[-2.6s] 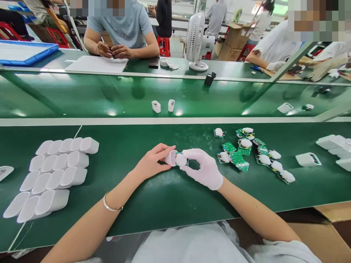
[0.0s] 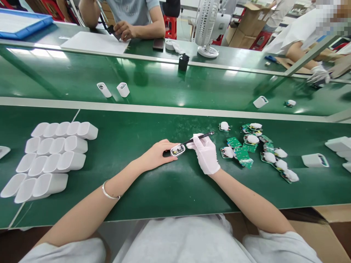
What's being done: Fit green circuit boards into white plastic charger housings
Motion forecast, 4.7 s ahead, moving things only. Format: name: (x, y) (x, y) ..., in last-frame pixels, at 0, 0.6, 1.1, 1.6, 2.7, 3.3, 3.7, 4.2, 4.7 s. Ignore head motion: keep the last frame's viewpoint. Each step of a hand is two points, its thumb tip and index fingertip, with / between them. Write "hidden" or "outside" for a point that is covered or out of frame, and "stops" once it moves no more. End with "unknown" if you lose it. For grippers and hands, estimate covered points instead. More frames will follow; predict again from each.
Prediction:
white charger housing: (178, 150) (178, 152) (178, 152) (178, 153) (198, 145) (215, 117) (227, 96) (200, 89) (200, 89)
white charger housing: (87, 131) (87, 131) (87, 131) (87, 131) (87, 131) (85, 130) (117, 133) (155, 136) (158, 136)
green circuit board with white cap: (290, 103) (290, 103) (290, 103) (290, 103) (290, 103) (290, 103) (290, 103) (228, 99) (184, 161)
black tweezers: (197, 138) (201, 140) (199, 138) (204, 139) hidden (203, 146) stops
left hand: (177, 158)/(184, 147) (176, 159)/(182, 150) (176, 159)/(182, 150) (176, 159)/(182, 151) (170, 142)/(173, 141) (103, 126)/(95, 117) (141, 129)/(150, 119) (161, 138)/(161, 126) (162, 142)/(158, 120)
right hand: (194, 135)/(194, 136) (197, 136)/(197, 137) (192, 135)/(193, 137) (200, 133)/(198, 132) (195, 143)/(193, 145) unknown

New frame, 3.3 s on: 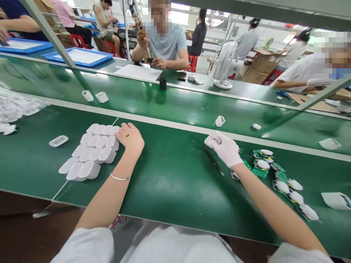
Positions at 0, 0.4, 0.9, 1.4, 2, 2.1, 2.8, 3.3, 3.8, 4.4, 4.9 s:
white charger housing: (220, 142) (239, 121) (124, 107) stops
white charger housing: (121, 133) (143, 138) (173, 144) (176, 144) (186, 156) (187, 158) (188, 161) (189, 159) (190, 160) (205, 155) (195, 163)
green circuit board with white cap: (256, 126) (256, 126) (239, 125) (195, 172) (197, 164) (197, 163) (191, 163) (188, 162) (190, 164) hidden hidden
left hand: (136, 132)/(131, 124) (163, 138)/(171, 132) (179, 148)/(180, 138) (178, 152)/(177, 133) (183, 164)/(192, 151) (183, 166)/(193, 152) (188, 172)/(194, 159) (185, 170)/(195, 156) (188, 169)/(196, 161) (187, 155)/(191, 153) (142, 134)/(134, 124)

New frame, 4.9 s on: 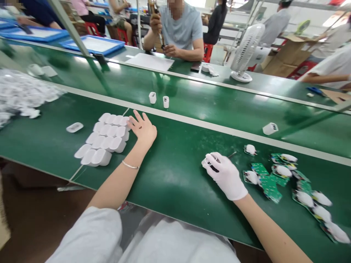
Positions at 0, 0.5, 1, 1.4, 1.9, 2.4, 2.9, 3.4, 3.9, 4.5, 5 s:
white charger housing: (209, 163) (234, 123) (228, 114) stops
white charger housing: (126, 121) (157, 127) (178, 137) (179, 138) (190, 148) (194, 156) (195, 159) (198, 165) stops
green circuit board with white cap: (250, 150) (250, 150) (250, 150) (249, 147) (211, 159) (204, 160) (203, 161) (202, 167) (200, 161) stops
black tweezers: (230, 156) (230, 156) (230, 156) (230, 156) (230, 156) (230, 156) (230, 156) (230, 156) (230, 156) (241, 164) (225, 161)
left hand: (151, 127)/(143, 115) (166, 133)/(174, 125) (184, 141)/(179, 122) (182, 143)/(178, 124) (190, 152)/(193, 144) (196, 159)/(199, 152) (196, 160)/(199, 154) (201, 168)/(204, 160) (199, 170)/(204, 164) stops
right hand: (211, 162)/(208, 158) (225, 122)/(225, 123) (240, 141)/(244, 141) (245, 149)/(248, 139) (212, 166)/(213, 155) (206, 168)/(205, 157) (202, 169)/(205, 151) (201, 166)/(199, 157) (204, 166)/(204, 151) (226, 163)/(230, 164) (219, 156)/(219, 161)

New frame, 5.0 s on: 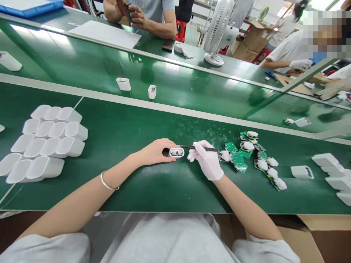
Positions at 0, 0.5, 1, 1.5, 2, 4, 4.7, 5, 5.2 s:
white charger housing: (177, 153) (178, 150) (182, 149) (190, 150) (233, 100) stops
white charger housing: (70, 115) (70, 115) (70, 115) (70, 115) (70, 115) (82, 104) (111, 132) (111, 131) (123, 129)
green circuit board with white cap: (252, 134) (252, 134) (252, 134) (252, 134) (252, 134) (252, 134) (183, 160) (187, 158) (191, 156)
left hand: (177, 160)/(181, 154) (176, 160)/(182, 153) (177, 159)/(181, 154) (177, 159)/(181, 155) (175, 162)/(181, 138) (91, 108)/(50, 102) (95, 144)/(106, 123) (104, 142)/(113, 123) (126, 139)/(129, 129)
right hand: (195, 143)/(196, 148) (194, 145)/(196, 150) (188, 145)/(191, 149) (190, 144)/(192, 149) (192, 150)/(184, 142) (236, 123)/(241, 121) (183, 167)/(175, 154) (190, 164)/(185, 152) (193, 163)/(189, 150)

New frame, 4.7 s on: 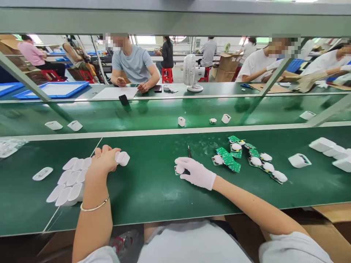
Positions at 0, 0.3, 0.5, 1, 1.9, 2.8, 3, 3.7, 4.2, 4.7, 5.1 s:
white charger housing: (123, 158) (123, 156) (132, 152) (170, 153) (167, 159) (162, 160) (159, 158) (153, 161) (161, 161) stops
green circuit board with white cap: (180, 169) (184, 167) (188, 165) (189, 157) (177, 163) (170, 163) (169, 163) (168, 164) (171, 167) stops
green circuit board with white cap: (213, 121) (213, 121) (213, 121) (213, 121) (213, 121) (213, 121) (213, 121) (162, 146) (170, 145) stops
black tweezers: (189, 151) (189, 151) (189, 151) (189, 151) (189, 151) (189, 151) (188, 152) (184, 155) (181, 157) stops
left hand: (113, 168)/(119, 151) (119, 165)/(124, 151) (134, 160)/(136, 152) (175, 165)/(174, 151) (173, 171)/(178, 157) (174, 173)/(170, 168) (168, 171)/(175, 159) (166, 173)/(175, 161) (168, 174)/(178, 165) (167, 175)/(178, 167) (168, 175)/(177, 170)
right hand: (182, 176)/(173, 165) (188, 173)/(182, 162) (191, 170)/(185, 160) (191, 162)/(189, 153) (182, 166)/(174, 161) (174, 179)/(169, 162) (172, 140)/(169, 139) (170, 151)/(165, 141) (185, 158)/(178, 156) (183, 160)/(177, 160) (183, 160)/(177, 160)

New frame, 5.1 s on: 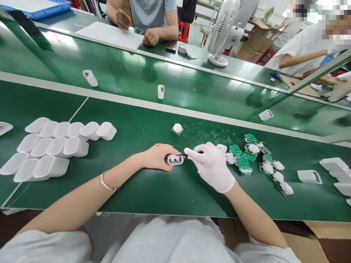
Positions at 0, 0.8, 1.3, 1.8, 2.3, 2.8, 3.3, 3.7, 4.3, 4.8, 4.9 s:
white charger housing: (175, 159) (178, 165) hidden (233, 141) (217, 128) (205, 101) stops
white charger housing: (106, 131) (106, 131) (108, 131) (109, 132) (139, 140) (155, 137) (160, 136) (167, 147) (168, 148) (174, 150) (174, 148)
green circuit board with white cap: (177, 129) (177, 129) (177, 129) (177, 129) (177, 129) (177, 128) (175, 146) (180, 149) (176, 156) (179, 152) (178, 151)
black tweezers: (193, 153) (210, 157) stops
left hand: (171, 166)/(182, 162) (166, 132)/(168, 140) (122, 123)/(110, 116) (102, 139)/(110, 133) (142, 134)/(142, 127) (157, 145)/(164, 126) (164, 146)/(165, 124) (170, 155)/(172, 139) (169, 149)/(176, 135) (173, 151)/(184, 139) (174, 151)/(183, 139)
right hand: (194, 154)/(185, 152) (177, 167)/(170, 161) (206, 140)/(199, 143) (209, 133)/(207, 133) (210, 115)/(205, 118) (180, 124)/(180, 113) (181, 154)/(174, 144) (184, 156)/(178, 148) (177, 168)/(184, 155) (179, 162)/(178, 151) (179, 160)/(181, 145)

